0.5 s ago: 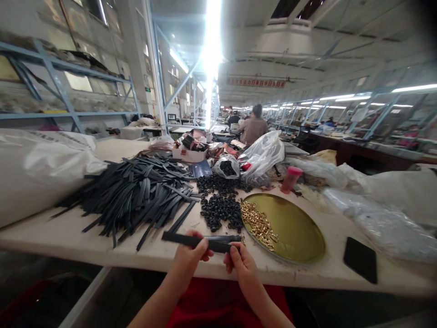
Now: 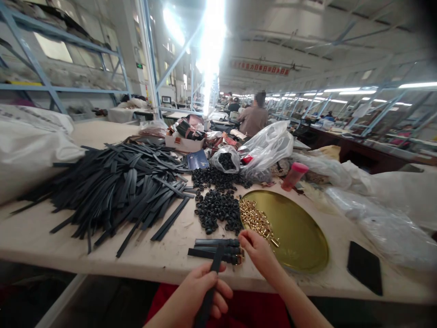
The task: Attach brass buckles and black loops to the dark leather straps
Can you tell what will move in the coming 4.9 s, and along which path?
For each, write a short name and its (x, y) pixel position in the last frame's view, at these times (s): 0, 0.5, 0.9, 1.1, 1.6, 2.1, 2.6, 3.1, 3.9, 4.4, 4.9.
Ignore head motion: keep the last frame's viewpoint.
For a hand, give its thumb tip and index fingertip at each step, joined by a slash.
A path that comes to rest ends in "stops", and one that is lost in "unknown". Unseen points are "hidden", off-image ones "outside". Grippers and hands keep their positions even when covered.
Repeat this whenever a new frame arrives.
dark leather strap: (212, 281) (209, 262) (215, 256) (214, 257) (224, 265) (228, 263) (217, 250) (232, 256) (228, 274) (226, 271) (227, 268)
brass buckle: hidden hidden hidden hidden hidden hidden (252, 234) (242, 239) (227, 271) (226, 271) (227, 268)
small black loop: hidden hidden hidden (235, 226) (236, 253) (236, 260) hidden hidden hidden hidden hidden
left hand: (221, 273)/(227, 271) (215, 252)/(221, 251) (221, 250)/(224, 256) (220, 251)/(225, 256) (227, 266)/(232, 277) (231, 263)/(231, 261) (225, 245)/(221, 259) (238, 246)/(241, 260) (234, 274)/(233, 279) (233, 272)/(228, 281) (232, 269)/(228, 276)
right hand: (238, 237)/(237, 245) (238, 231)/(239, 234) (237, 233)/(236, 232) (235, 228)/(235, 228) (236, 250)/(237, 248) (228, 268)/(229, 269) (258, 233)/(256, 239) (242, 241)/(239, 244) (231, 277)/(230, 267) (234, 267)/(230, 271) (237, 258)/(232, 263)

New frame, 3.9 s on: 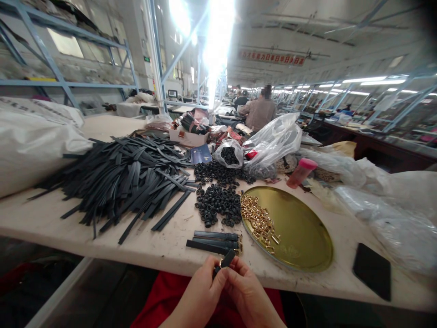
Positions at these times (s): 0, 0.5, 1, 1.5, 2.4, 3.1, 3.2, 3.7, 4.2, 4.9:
dark leather strap: (221, 267) (220, 264) (222, 261) (221, 272) (208, 249) (220, 248) (221, 256) (216, 273) (213, 270) (221, 271)
small black loop: hidden hidden hidden hidden hidden (233, 239) (230, 251) (227, 270) hidden hidden
left hand: (228, 267)/(227, 272) (226, 265)/(221, 273) (226, 262)/(223, 269) (224, 276)/(221, 283) (214, 247)/(214, 256) (228, 246)/(228, 258) (230, 256)/(229, 268) (222, 273)/(221, 262) (223, 270)/(218, 272) (226, 270)/(223, 268)
right hand: (224, 270)/(224, 260) (228, 260)/(225, 264) (232, 251)/(227, 256) (227, 271)/(228, 273) (242, 221)/(238, 221) (235, 238)/(234, 236) (233, 248)/(231, 247) (242, 255)/(227, 264) (224, 260)/(226, 271) (226, 268)/(226, 272)

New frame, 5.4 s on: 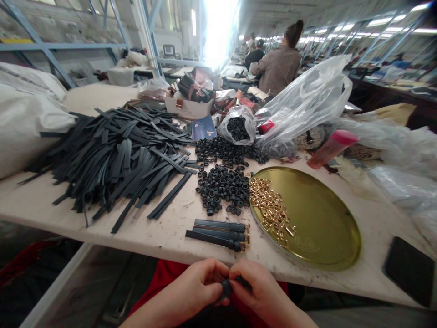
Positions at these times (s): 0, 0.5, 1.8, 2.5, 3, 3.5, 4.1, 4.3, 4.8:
dark leather strap with buckle: (215, 240) (215, 240) (215, 240) (229, 247) (16, 286) (10, 280) hidden hidden hidden
bunch of buckled leather straps: (220, 228) (220, 228) (220, 228) (232, 237) (21, 278) (13, 276) hidden hidden hidden
dark leather strap: (225, 288) (229, 303) (230, 291) (228, 251) outside outside hidden hidden hidden
dark leather strap: hidden hidden hidden hidden hidden hidden (167, 197) (172, 190) (184, 241)
left hand: (226, 294)/(234, 283) (233, 315)/outside (229, 294)/(233, 314) (227, 238)/(226, 238) outside (4, 279)/(28, 269) (178, 187)/(176, 182) (174, 193)/(175, 195) (190, 237)/(182, 239)
right hand: (233, 283)/(231, 288) (240, 291)/(236, 295) (241, 288)/(231, 284) (237, 246)/(236, 229) unknown

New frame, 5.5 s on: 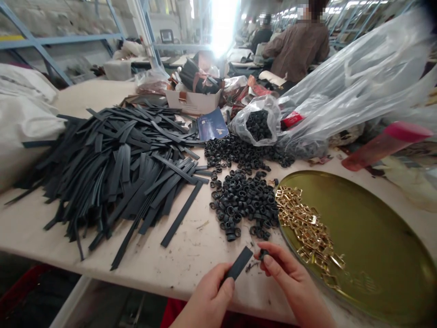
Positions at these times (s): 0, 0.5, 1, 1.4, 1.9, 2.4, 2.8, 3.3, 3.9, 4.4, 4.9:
dark leather strap: (234, 271) (235, 276) outside outside (267, 322) (267, 305) (267, 291) (249, 307) (259, 316) (254, 297) outside
brass buckle: hidden hidden hidden hidden hidden hidden (284, 291) (268, 313) (271, 303) (252, 305) outside
small black loop: (263, 254) (269, 264) (281, 304) outside hidden hidden hidden hidden hidden hidden hidden
left hand: (235, 281)/(243, 280) (240, 288)/(248, 274) outside outside unknown
right hand: (265, 259)/(260, 248) (272, 262)/(271, 266) (287, 305)/(273, 290) outside (282, 273)/(276, 272) (294, 230)/(290, 235) (279, 287)/(288, 292) outside (280, 304)/(270, 287) (261, 308)/(256, 303) outside

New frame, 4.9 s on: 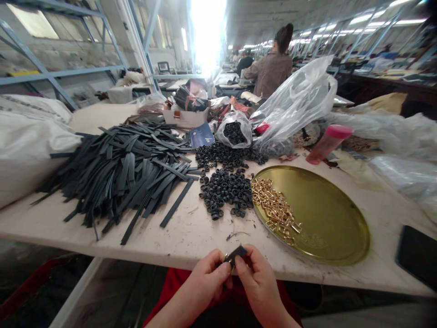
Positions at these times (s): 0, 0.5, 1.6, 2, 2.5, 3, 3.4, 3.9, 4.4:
dark leather strap: (230, 260) (229, 278) (228, 247) (230, 259) (228, 258) (224, 242) (222, 246) (226, 274) (231, 275)
brass buckle: (229, 261) (230, 272) hidden hidden hidden hidden (223, 241) (234, 266) (253, 265)
small black loop: hidden hidden (241, 240) (241, 251) (238, 242) (229, 235) (228, 241) hidden hidden
left hand: (234, 262)/(228, 270) (236, 280)/(230, 291) (236, 245)/(234, 257) (235, 262)/(234, 275) (231, 258)/(232, 272) (229, 243)/(231, 250) (225, 248)/(224, 237) (231, 273)/(228, 272) (239, 285)/(236, 280)
right hand: (235, 255)/(233, 260) (232, 271)/(238, 277) (244, 246)/(238, 239) (246, 249)/(235, 242) (243, 237)/(239, 229) (233, 235)/(233, 228) (246, 236)/(235, 235) (239, 275)/(232, 277) (239, 265)/(243, 263)

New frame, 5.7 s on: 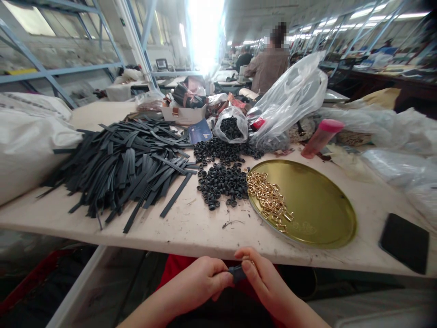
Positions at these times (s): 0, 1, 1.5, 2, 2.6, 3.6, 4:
dark leather strap: (233, 272) (227, 245) (216, 224) stops
dark leather strap: (176, 194) (176, 194) (178, 190) (212, 228) (210, 246) (221, 240) (224, 238)
brass buckle: (246, 260) hidden hidden hidden (244, 223) stops
small black loop: hidden hidden hidden hidden (237, 203) (252, 208) (252, 213)
left hand: (229, 279)/(228, 296) (231, 246)/(233, 262) (177, 191)/(175, 192) (211, 241)/(207, 242) (215, 255)/(216, 239) (222, 245)/(225, 230) (222, 235)/(230, 238)
right hand: (242, 265)/(234, 265) (231, 239)/(224, 239) (231, 217)/(231, 218) (237, 206)/(234, 206) (238, 207)/(235, 204) (253, 206)/(252, 205) (255, 213)/(253, 212)

